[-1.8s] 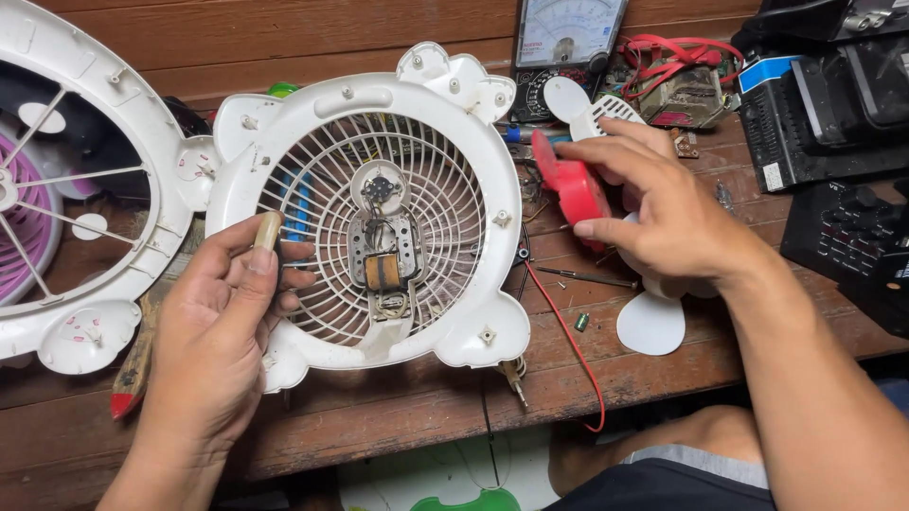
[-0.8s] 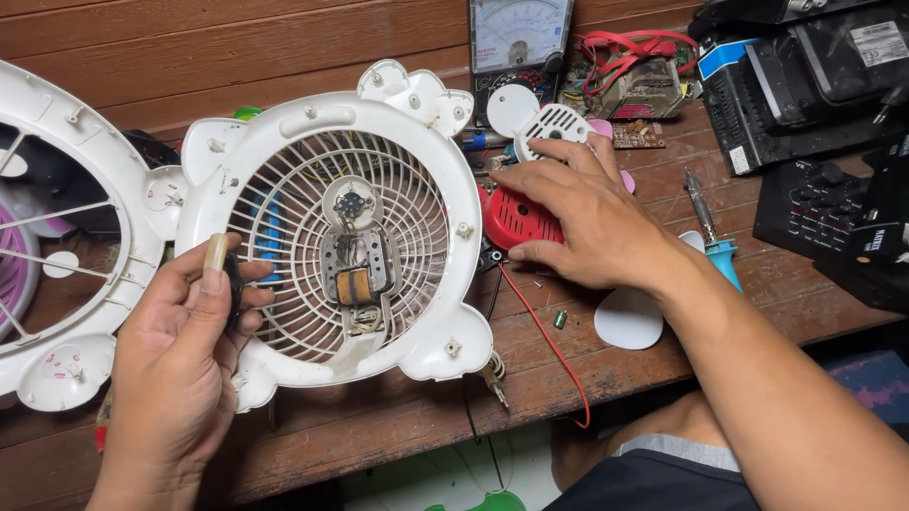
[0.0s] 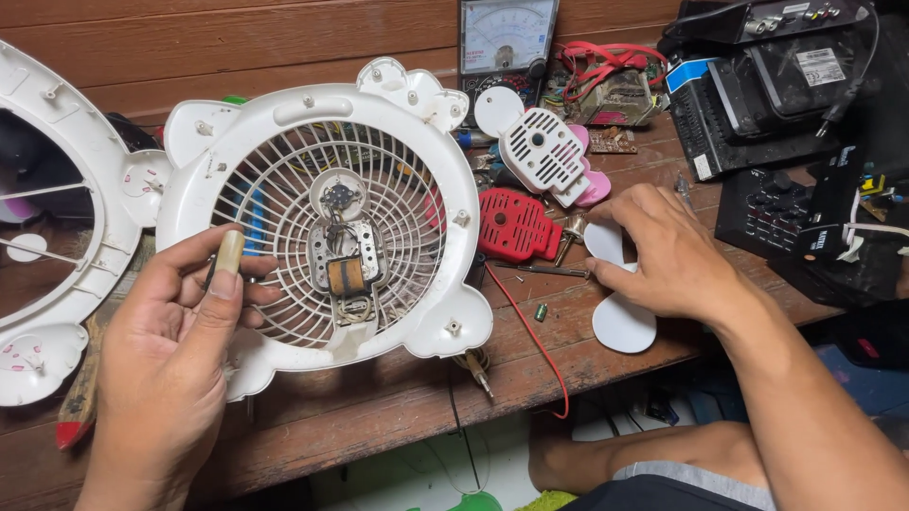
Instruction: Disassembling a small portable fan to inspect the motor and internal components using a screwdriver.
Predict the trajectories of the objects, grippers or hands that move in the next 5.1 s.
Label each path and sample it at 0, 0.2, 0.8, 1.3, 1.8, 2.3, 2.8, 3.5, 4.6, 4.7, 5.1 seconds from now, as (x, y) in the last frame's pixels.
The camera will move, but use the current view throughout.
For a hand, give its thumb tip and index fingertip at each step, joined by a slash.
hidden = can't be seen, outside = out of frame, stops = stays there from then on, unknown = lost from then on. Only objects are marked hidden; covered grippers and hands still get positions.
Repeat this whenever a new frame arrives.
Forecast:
black motor bearing bracket: hidden hidden (246, 283) (347, 274) (359, 292) (348, 297) (366, 301) (347, 314) stops
metal rotor with shaft: (572, 231) (572, 231) (569, 234) (575, 222) (447, 280) (421, 297) (406, 297) (406, 302) (410, 299) (410, 299) (402, 300)
left hand: (232, 276)/(234, 231) (236, 276)/(237, 233) (216, 290)/(238, 222) (325, 279)/(350, 207) (340, 274)/(367, 228) (335, 290)/(355, 245) (376, 327)/(358, 258) (387, 351)/(338, 259) (383, 350)/(338, 258) (383, 352)/(337, 256) (376, 345)/(338, 261)
right hand: (598, 266)/(598, 216) (603, 251)/(603, 210) (580, 247)/(564, 218) (559, 245)/(587, 185) (435, 298)/(450, 251) (410, 315)/(417, 271) (409, 311)/(405, 265) (409, 326)/(404, 273) (411, 328)/(408, 270) (410, 330)/(410, 271) (402, 329)/(402, 271)

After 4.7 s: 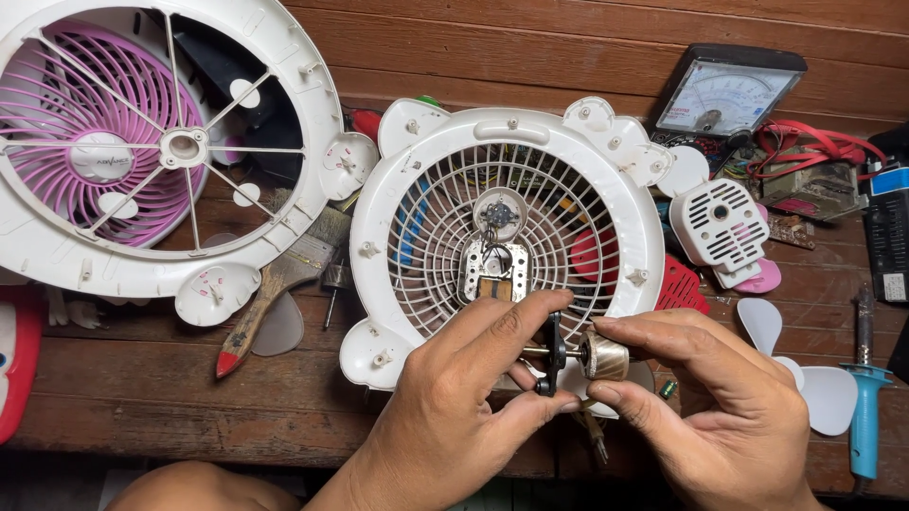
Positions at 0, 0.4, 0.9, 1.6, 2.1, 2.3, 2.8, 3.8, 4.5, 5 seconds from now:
black motor bearing bracket: (551, 353) (549, 352) (554, 352) (547, 353) (546, 351) (547, 352) (549, 352) (586, 359) (527, 342) (604, 443)
metal rotor with shaft: (605, 356) (601, 357) (601, 366) (601, 364) (601, 364) (601, 365) (605, 366) (618, 386) (543, 374) hidden
left hand: (570, 402)/(565, 299) (563, 393)/(565, 304) (576, 408)/(577, 289) (579, 418)/(577, 311) (574, 418)/(577, 313) (570, 415)/(575, 315) (569, 408)/(578, 313) (611, 388)/(608, 315) (543, 355)/(552, 327) (625, 466)/(627, 449)
right hand: (595, 387)/(610, 328) (593, 385)/(608, 327) (605, 388)/(626, 338) (603, 384)/(624, 334) (605, 383)/(624, 336) (600, 386)/(623, 336) (607, 391)/(625, 340) (600, 409)/(644, 385) (681, 336)/(688, 319) (657, 347)/(658, 314)

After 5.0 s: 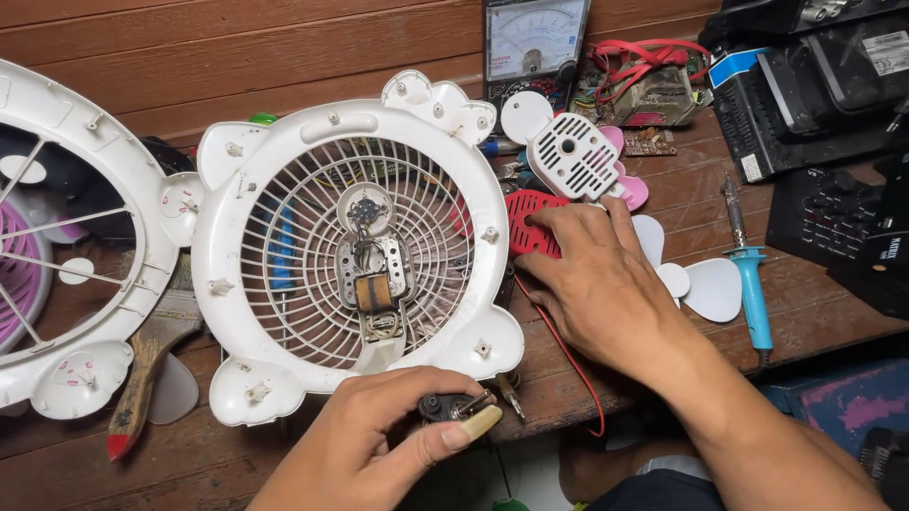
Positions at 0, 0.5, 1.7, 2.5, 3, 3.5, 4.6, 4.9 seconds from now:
red slotted motor cover: (531, 221) (523, 213) (510, 233) stops
black motor bearing bracket: (452, 407) (427, 415) (406, 379) (381, 357) (375, 357) (380, 367) (391, 369) (385, 365)
metal rotor with shaft: hidden hidden (400, 413) (379, 400) (365, 391) (366, 400) stops
black motor bearing bracket: hidden hidden (524, 266) (468, 316) (448, 309) (434, 312) (431, 313) (413, 319)
left hand: (466, 425)/(483, 405) (440, 442)/(461, 410) (389, 377)/(442, 372) (379, 374)/(409, 333) (349, 350)/(414, 331) (358, 362)/(412, 357) (373, 356)/(373, 409) (363, 356)/(399, 378)
right hand: (533, 293)/(524, 262) (520, 274)/(492, 242) (514, 278)/(532, 246) (460, 336)/(463, 296) (477, 304)/(456, 284) (459, 327)/(450, 313) (461, 321)/(451, 300) (448, 341)/(437, 333)

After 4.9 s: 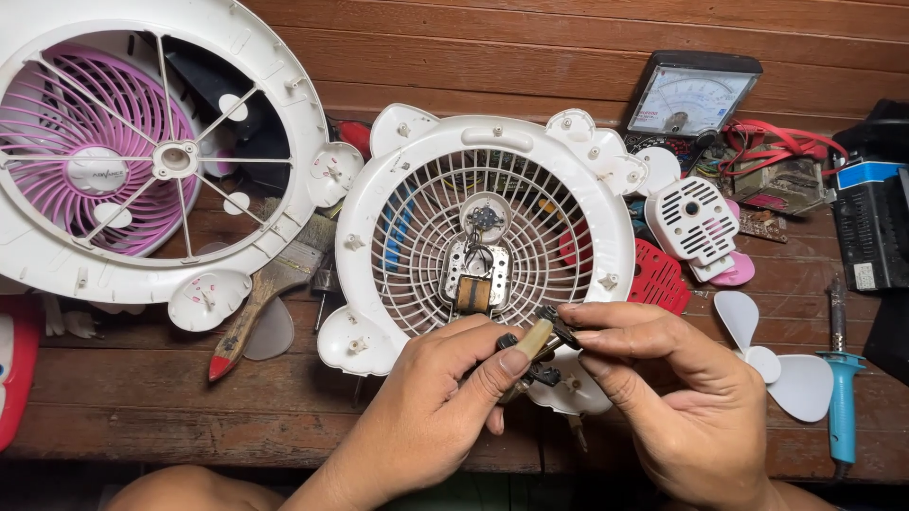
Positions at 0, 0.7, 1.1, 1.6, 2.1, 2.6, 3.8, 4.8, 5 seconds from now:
black motor bearing bracket: (531, 363) (531, 353) (529, 352) (529, 351) (529, 364) (524, 369) (535, 366) (526, 339) (540, 352)
metal rotor with shaft: (513, 389) hidden hidden hidden (509, 382) (509, 386) (531, 393) (542, 359) (559, 369)
black motor bearing bracket: (560, 329) (556, 344) (554, 343) (556, 345) (547, 354) (539, 365) (538, 355) (516, 331) (527, 348)
left hand: (523, 350)/(533, 379) (524, 360)/(541, 341) (521, 356)/(537, 345) (517, 359)/(539, 333) (521, 343)/(547, 341) (521, 342)/(514, 366) (523, 344)/(517, 342) (508, 353)/(524, 312) (536, 373)/(539, 330)
right hand: (590, 358)/(584, 347) (573, 377)/(589, 320) (571, 375)/(590, 324) (571, 378)/(592, 322) (569, 376)/(568, 335) (554, 392)/(552, 340) (565, 364)/(567, 353) (579, 392)/(613, 323) (545, 391)/(568, 339)

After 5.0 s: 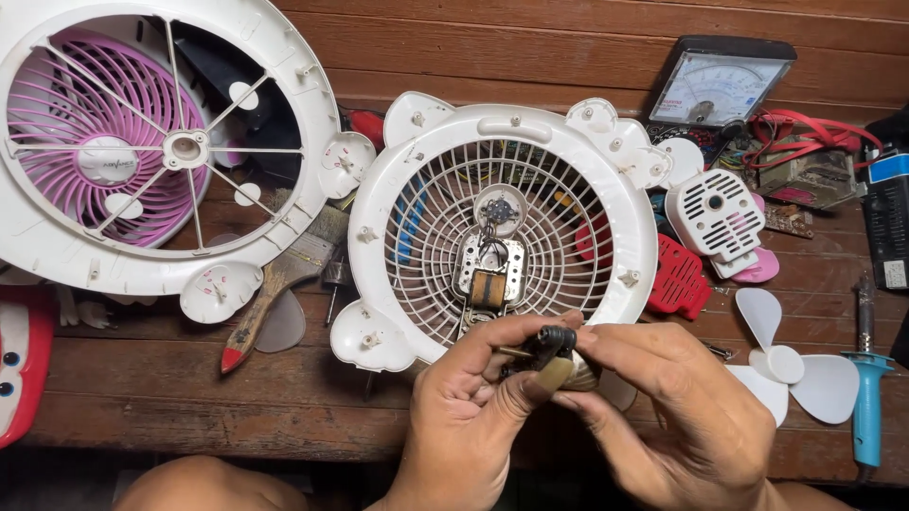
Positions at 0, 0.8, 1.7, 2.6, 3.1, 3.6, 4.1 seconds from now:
metal rotor with shaft: (579, 369) (592, 361) (593, 360) (585, 353) stops
black motor bearing bracket: (545, 346) (547, 358) (548, 361) (544, 365) (540, 362) (537, 358) (534, 356)
left hand: (555, 373)/(558, 328) (562, 378)/(561, 327) (540, 367)/(560, 329) (557, 393)/(550, 306) (548, 381)/(558, 307) (533, 375)/(554, 306) (534, 383)/(555, 306)
right hand: (564, 391)/(589, 338) (580, 381)/(606, 347) (588, 384)/(603, 336) (588, 374)/(590, 327) stops

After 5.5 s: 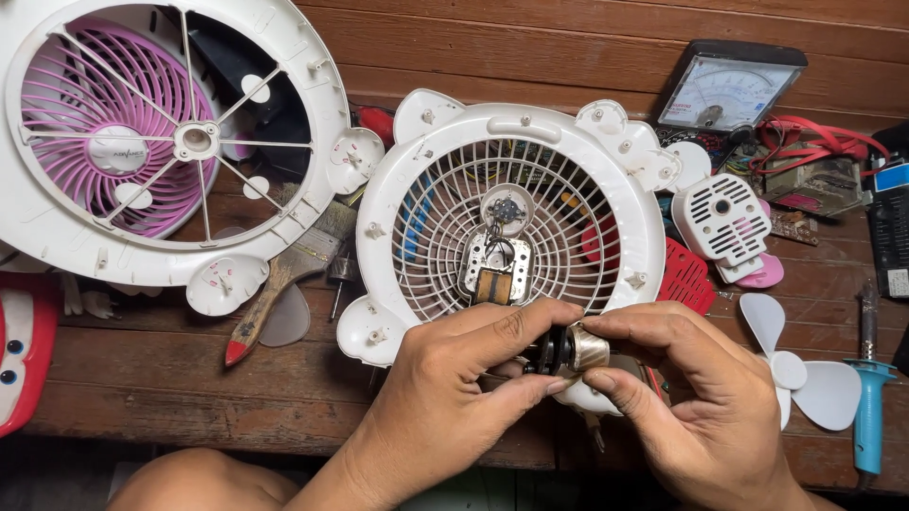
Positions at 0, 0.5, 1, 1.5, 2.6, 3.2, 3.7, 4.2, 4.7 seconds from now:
black motor bearing bracket: (560, 349) (575, 332) (572, 342) (567, 352) (568, 349) (579, 343) (563, 359) (561, 349) (571, 353)
metal rotor with shaft: (589, 348) (605, 339) (593, 358) (582, 376) (562, 385) (569, 375) (545, 391) (556, 386) (568, 394)
black motor bearing bracket: (545, 351) (561, 329) (566, 334) (567, 343) (570, 337) (581, 333) (566, 349) (557, 338) (566, 342)
left hand: (556, 379)/(573, 309) (550, 335)/(566, 271) (553, 360)/(569, 316) (550, 356)/(566, 321) (544, 343)/(557, 328) (542, 335)/(560, 304) (524, 336)/(542, 329) (527, 367)/(527, 340) (541, 375)/(538, 351)
right hand: (594, 371)/(598, 327) (612, 362)/(616, 321) (590, 380)/(607, 317) (612, 357)/(594, 321) (596, 360)/(605, 319) (614, 343)/(617, 312) (590, 365)/(596, 327) (539, 425)/(580, 363) (553, 408)/(580, 384)

